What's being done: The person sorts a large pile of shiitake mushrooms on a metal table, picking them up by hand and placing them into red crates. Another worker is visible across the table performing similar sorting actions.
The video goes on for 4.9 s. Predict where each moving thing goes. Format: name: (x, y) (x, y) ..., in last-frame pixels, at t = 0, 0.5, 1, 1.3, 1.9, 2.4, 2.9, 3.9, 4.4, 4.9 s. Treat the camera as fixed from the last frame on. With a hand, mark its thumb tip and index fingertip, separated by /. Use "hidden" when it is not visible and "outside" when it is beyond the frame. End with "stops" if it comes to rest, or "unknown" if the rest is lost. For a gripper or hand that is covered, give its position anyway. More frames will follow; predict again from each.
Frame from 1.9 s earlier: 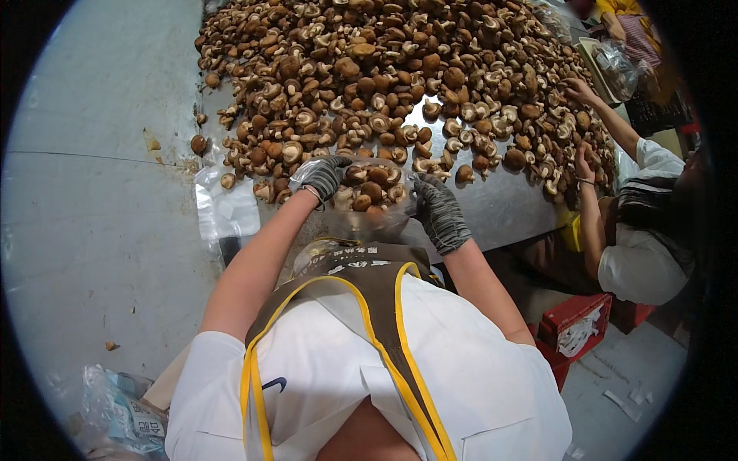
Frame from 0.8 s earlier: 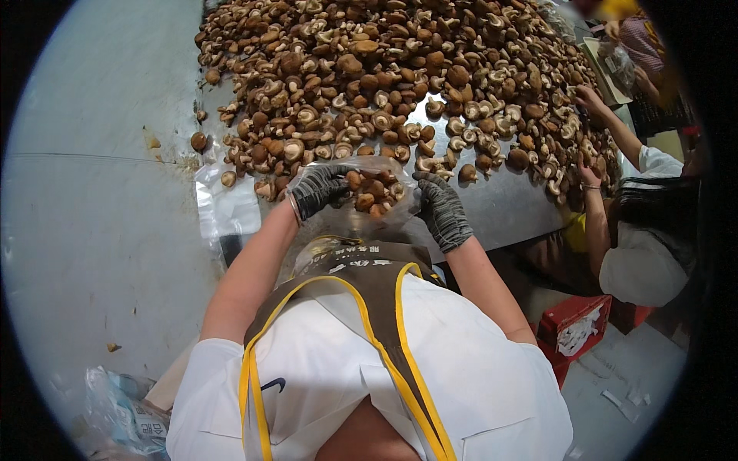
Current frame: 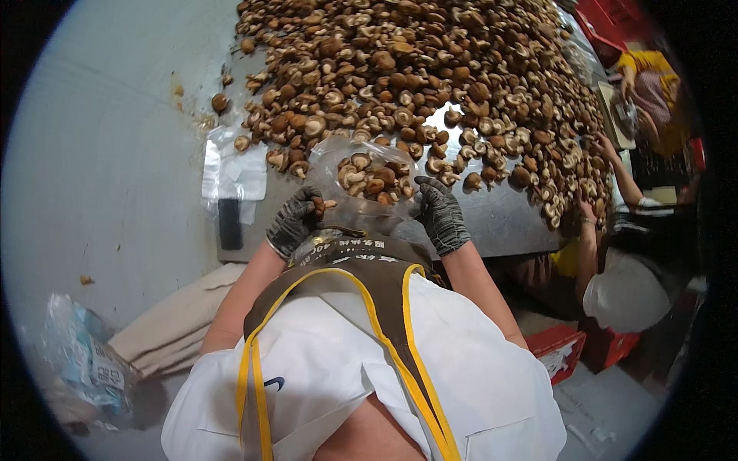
clear plastic bag of mushrooms: (371, 181) (365, 182) (371, 168) (382, 171) (590, 84) (577, 76) (588, 82) stops
left hand: (313, 204)/(318, 197) (283, 316)/(286, 312) (259, 295)/(258, 287) (268, 251)/(267, 240) (278, 170)/(270, 162) (290, 156)/(266, 149) (295, 151)/(270, 152) (292, 152)/(263, 151) (297, 156)/(268, 156) (297, 157)/(268, 156)
right hand: (423, 185)/(418, 178) (402, 170)/(398, 164) (362, 173)/(359, 159) (395, 164)/(394, 164) (622, 67)/(621, 63) (552, 80)/(567, 66) (526, 48)/(537, 48) (397, 71)/(412, 54) outside/(531, 2) (450, 34)/(470, 30)

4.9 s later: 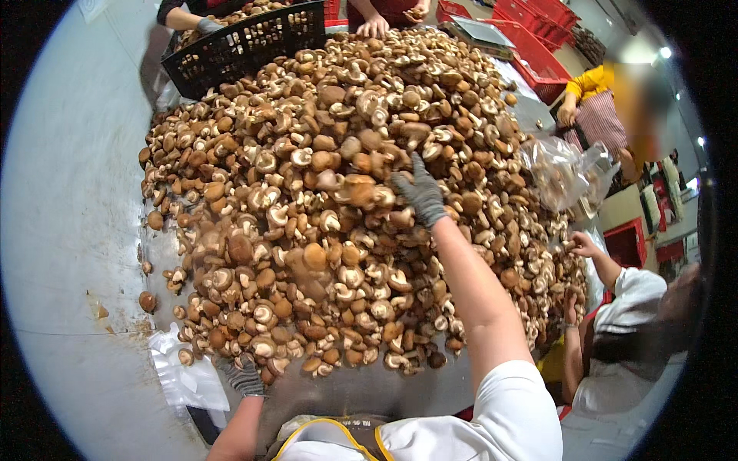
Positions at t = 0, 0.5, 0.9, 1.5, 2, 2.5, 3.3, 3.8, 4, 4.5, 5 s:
brown shiitake mushroom: hidden hidden hidden hidden hidden hidden (362, 398) (332, 404) hidden hidden hidden
left hand: (246, 353)/(217, 352) (246, 343)/(217, 342) (250, 342)/(224, 336) (281, 378)/(265, 359) (263, 422)/(248, 407) (295, 398)/(282, 382) (314, 384)/(303, 367) (289, 374)/(285, 365) (290, 377)/(284, 370) (306, 398)/(309, 387) (327, 400)/(322, 392)
right hand: (386, 175)/(408, 152) (324, 232)/(351, 204) (271, 280)/(299, 249) (285, 334)/(292, 297) (375, 374)/(386, 354) (352, 407)/(351, 387) (364, 396)/(359, 392) (357, 403)/(364, 388) (337, 410)/(335, 396) (373, 387)/(369, 381) (341, 422)/(331, 409)

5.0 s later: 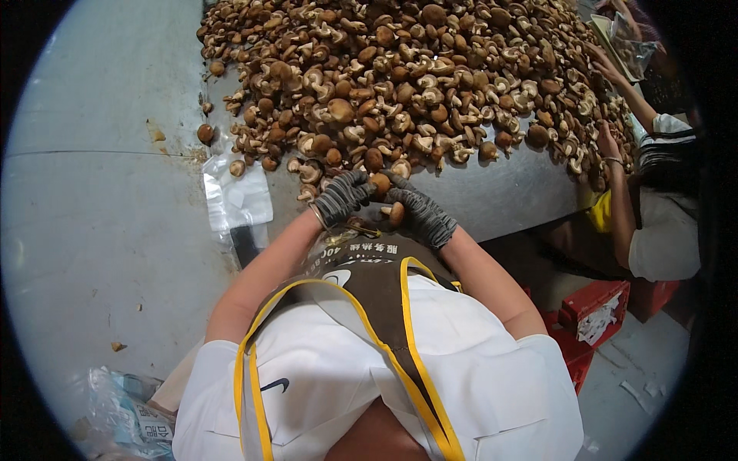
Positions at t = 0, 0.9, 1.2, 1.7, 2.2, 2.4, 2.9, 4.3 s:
handful of shiitake mushrooms: (393, 212) (407, 205) (406, 197) (388, 190) (404, 196) (407, 205) stops
left hand: (373, 188)/(369, 185) (325, 154)/(313, 134) (328, 159)/(321, 147) (358, 174)/(357, 164) (358, 161)/(347, 145) (353, 162)/(341, 145) (359, 158)/(361, 142) (389, 188)/(385, 170)
right hand: (385, 204)/(376, 188) (414, 176)/(396, 184) (412, 164)/(395, 169) (399, 160)/(377, 164) (418, 171)/(398, 169) (415, 177)/(393, 174) (401, 181)/(388, 186) (406, 198)/(392, 186)

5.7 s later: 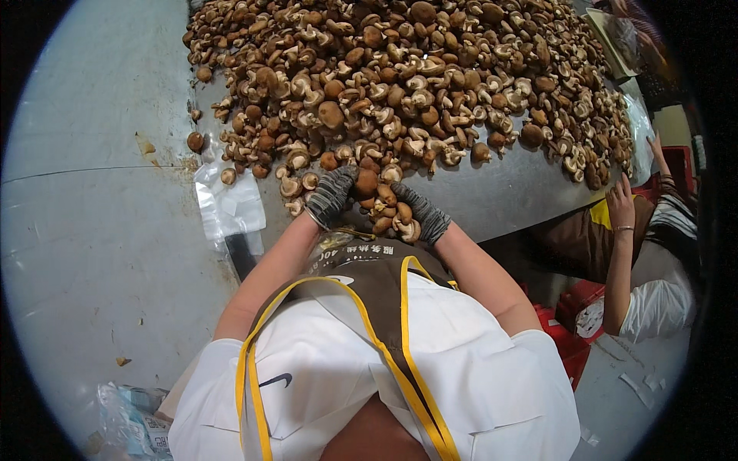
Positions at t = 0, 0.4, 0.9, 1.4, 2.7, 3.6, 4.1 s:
handful of shiitake mushrooms: (386, 207) (394, 216) (405, 229) (424, 243) hidden hidden hidden
left hand: (354, 194)/(360, 171) (377, 185)/(384, 187) (387, 210)/(394, 190) (422, 234)/(428, 200) (379, 167)/(376, 130) (325, 224)/(319, 208) (327, 168)/(323, 152)
right hand: (394, 180)/(371, 191) (398, 190)/(375, 197) (407, 201)/(389, 210) (433, 215)/(406, 215) (561, 305)/(568, 297) (382, 203)/(385, 172) (377, 195)/(371, 169)

